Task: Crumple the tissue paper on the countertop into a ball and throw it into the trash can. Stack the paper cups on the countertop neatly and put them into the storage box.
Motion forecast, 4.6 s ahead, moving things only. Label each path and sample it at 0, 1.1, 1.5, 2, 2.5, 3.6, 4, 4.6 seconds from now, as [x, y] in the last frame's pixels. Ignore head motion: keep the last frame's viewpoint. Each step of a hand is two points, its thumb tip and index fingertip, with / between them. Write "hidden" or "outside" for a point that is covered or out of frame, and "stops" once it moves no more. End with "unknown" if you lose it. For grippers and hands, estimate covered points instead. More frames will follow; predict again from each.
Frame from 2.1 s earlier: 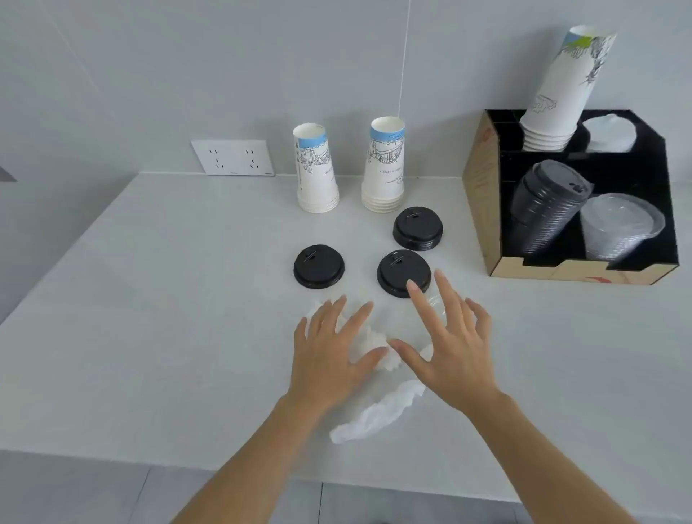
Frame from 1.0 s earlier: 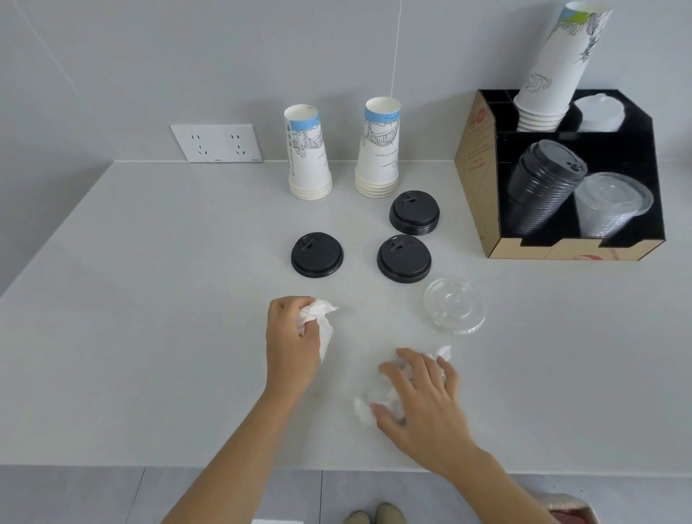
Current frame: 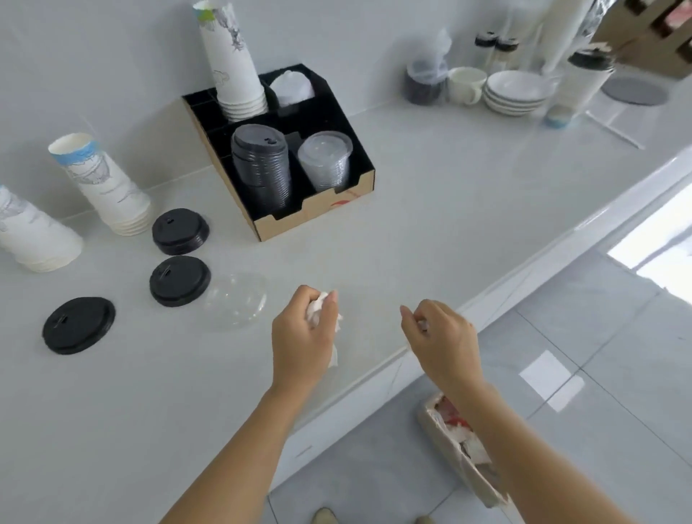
white tissue paper: [320, 313] [473, 404] [469, 426] [469, 426] [469, 426] hidden hidden hidden
white tissue paper: [423, 325] [490, 433] [490, 444] [490, 444] [490, 444] hidden hidden hidden
left hand: [331, 292]/[325, 317] [482, 404]/[476, 408] [497, 413]/[489, 392] [598, 373]/[577, 331] [630, 344]/[579, 284] [32, 341]/outside outside [5, 188]/outside
right hand: [406, 308]/[425, 334] [493, 430]/[498, 438] [498, 418]/[519, 405] [602, 376]/[641, 347] [639, 350]/outside [90, 308]/[119, 187] outside [19, 154]/[32, 79]

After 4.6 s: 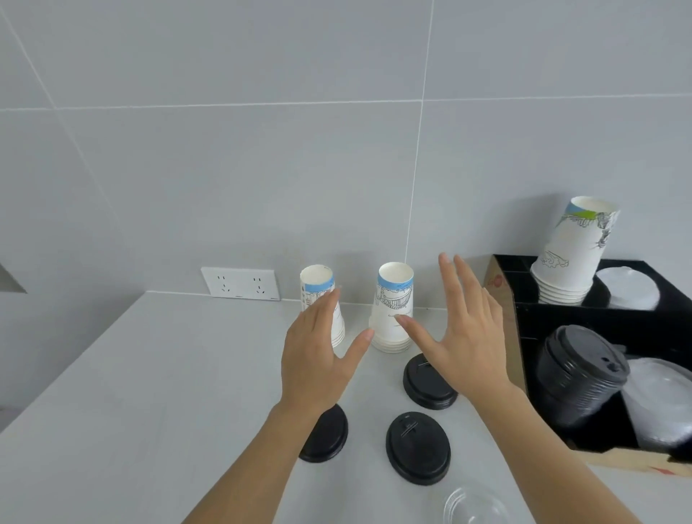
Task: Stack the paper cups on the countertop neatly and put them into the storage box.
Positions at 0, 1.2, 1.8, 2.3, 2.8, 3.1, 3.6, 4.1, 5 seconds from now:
stack of blue-banded paper cups: [393, 307] [390, 295] [359, 198] [308, 235] [315, 290] [317, 296] [322, 295] [364, 214] [654, 102]
stack of blue-banded paper cups: [320, 297] [320, 297] [320, 297] [320, 297] [320, 297] [320, 297] [312, 328] [354, 269] [662, 179]
left hand: [371, 329]/[339, 288] [407, 316]/[387, 288] [384, 231]/[351, 190] [336, 260]/[303, 230] [325, 321]/[317, 283] [284, 287]/[296, 291] [292, 297]/[316, 296] [334, 223]/[361, 224] [591, 117]/[627, 123]
right hand: [401, 311]/[441, 254] [373, 308]/[390, 279] [335, 216]/[361, 183] [289, 252]/[305, 223] [308, 322]/[314, 281] [349, 279]/[351, 275] [339, 295]/[317, 296] [391, 213]/[361, 216] outside/[640, 114]

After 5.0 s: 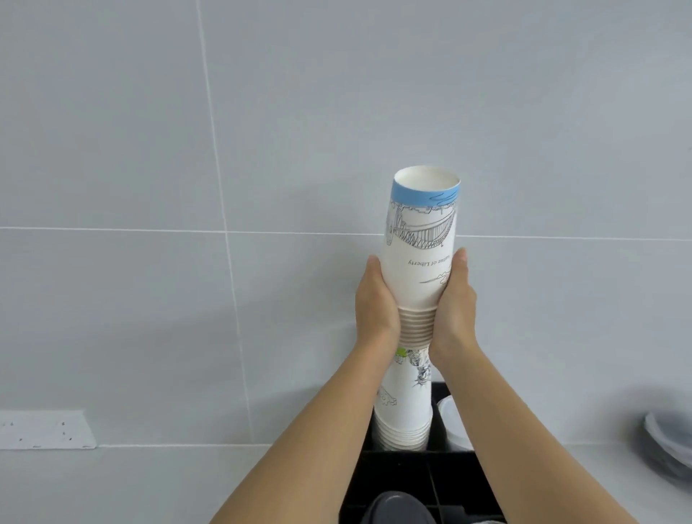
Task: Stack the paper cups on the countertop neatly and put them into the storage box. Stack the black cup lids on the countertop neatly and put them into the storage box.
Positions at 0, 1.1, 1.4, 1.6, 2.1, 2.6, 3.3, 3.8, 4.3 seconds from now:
stack of blue-banded paper cups: [421, 248] [410, 342] stops
stack of blue-banded paper cups: [416, 336] [405, 416] hidden hidden hidden hidden hidden hidden hidden
left hand: [375, 258]/[408, 264] [355, 339]/[337, 328] [257, 394]/[237, 338] [144, 459]/[135, 386] outside outside outside outside outside
right hand: [454, 248]/[413, 258] [447, 321]/[456, 315] [354, 361]/[402, 303] [217, 439]/[269, 359] outside/[98, 505] outside outside outside outside

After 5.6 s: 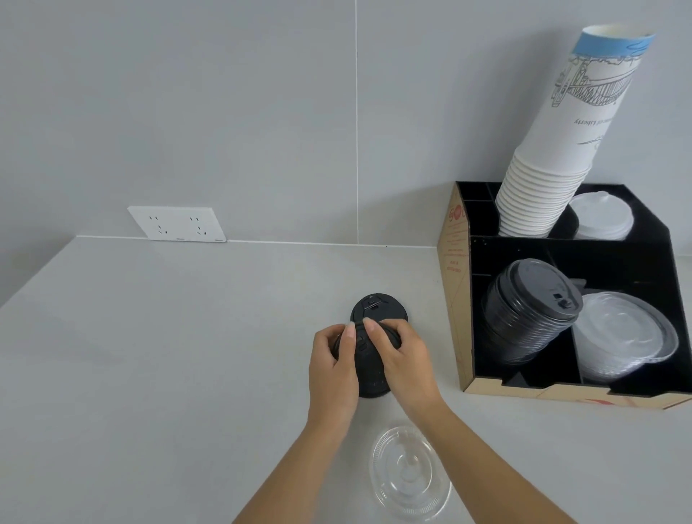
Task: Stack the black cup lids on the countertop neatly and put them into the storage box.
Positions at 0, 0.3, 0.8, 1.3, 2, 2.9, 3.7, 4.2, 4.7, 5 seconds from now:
black cup lid: [368, 354] [381, 306] [379, 317] [383, 316] [402, 271] [576, 237] [554, 270] [537, 273] [549, 267] [558, 272]
black cup lid: [370, 373] [383, 319] hidden hidden hidden hidden hidden hidden hidden hidden
short stack of black cup lids: [379, 312] [379, 312] [384, 330] [386, 326] [405, 286] [582, 262] [554, 294] [535, 298] [544, 296] hidden
left hand: [349, 324]/[352, 324] [368, 290]/[362, 276] [366, 297]/[350, 287] [375, 297]/[363, 283] [399, 252]/[387, 240] [600, 204]/[578, 202] [551, 241]/[547, 255] [516, 254]/[520, 258] [528, 232]/[509, 225] [528, 248]/[484, 193]
right hand: [367, 319]/[368, 326] [383, 267]/[383, 276] [380, 277]/[381, 285] [381, 284]/[382, 286] [411, 239]/[412, 233] [598, 208]/[590, 200] [591, 247]/[575, 244] [554, 254]/[550, 246] [575, 236]/[591, 223] [570, 236]/[625, 184]

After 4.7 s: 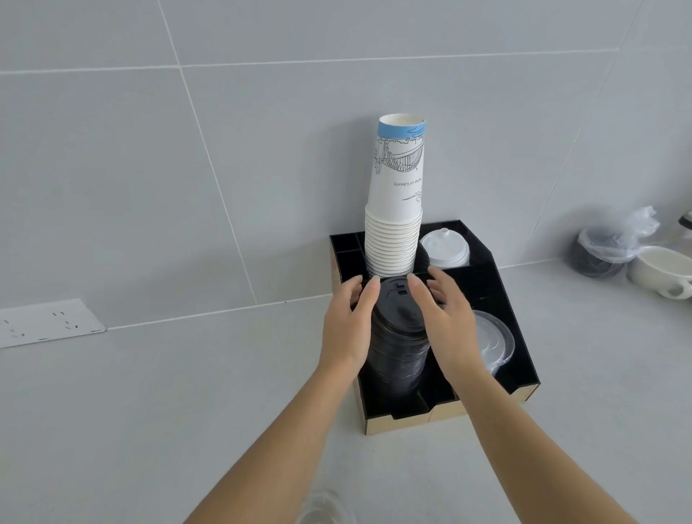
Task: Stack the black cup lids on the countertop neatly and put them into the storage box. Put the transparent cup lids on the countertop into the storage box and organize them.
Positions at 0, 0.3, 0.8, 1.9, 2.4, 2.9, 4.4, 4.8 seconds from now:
transparent cup lid: [322, 510] [322, 510] [322, 510] outside [336, 517] [455, 419] [468, 339] [476, 335]
left hand: [376, 278]/[368, 272] [358, 300]/[326, 254] [286, 445]/[258, 370] outside/[289, 501] outside/[305, 502] [452, 453]/[423, 390] [505, 406]/[448, 356] [486, 409]/[456, 338]
right hand: [410, 276]/[427, 261] [389, 283]/[423, 234] [327, 419]/[364, 350] outside/[347, 494] outside/[357, 481] [484, 417]/[485, 392] [477, 336]/[475, 316] [483, 326]/[484, 303]

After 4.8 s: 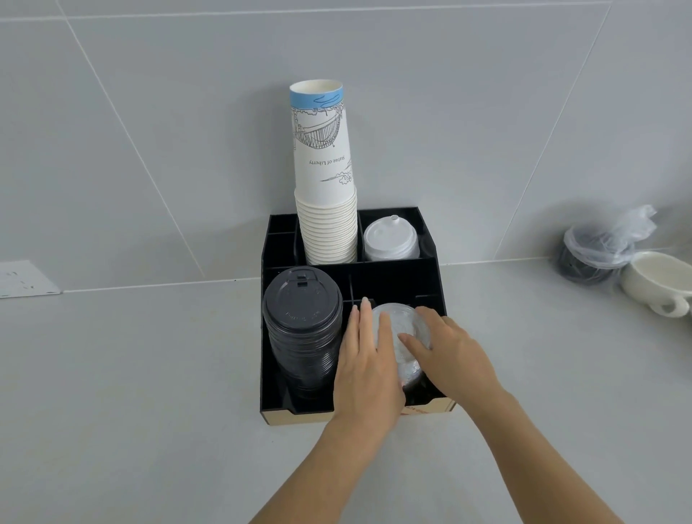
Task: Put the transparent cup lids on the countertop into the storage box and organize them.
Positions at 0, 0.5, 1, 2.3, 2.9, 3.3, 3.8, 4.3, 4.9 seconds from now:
left hand: [396, 416]/[379, 338] [401, 244]/[373, 196] [319, 174]/[291, 152] [254, 207]/[260, 202] [289, 288]/[295, 279] [284, 293]/[292, 287] [280, 281]/[291, 279] [325, 239]/[301, 186] [425, 348]/[392, 293]
right hand: [403, 328]/[416, 303] [406, 248]/[415, 214] [355, 167]/[371, 154] [360, 217]/[372, 192] [319, 287]/[313, 281] [319, 288]/[310, 280] [319, 277]/[320, 266] [411, 243]/[415, 207] [417, 312]/[425, 279]

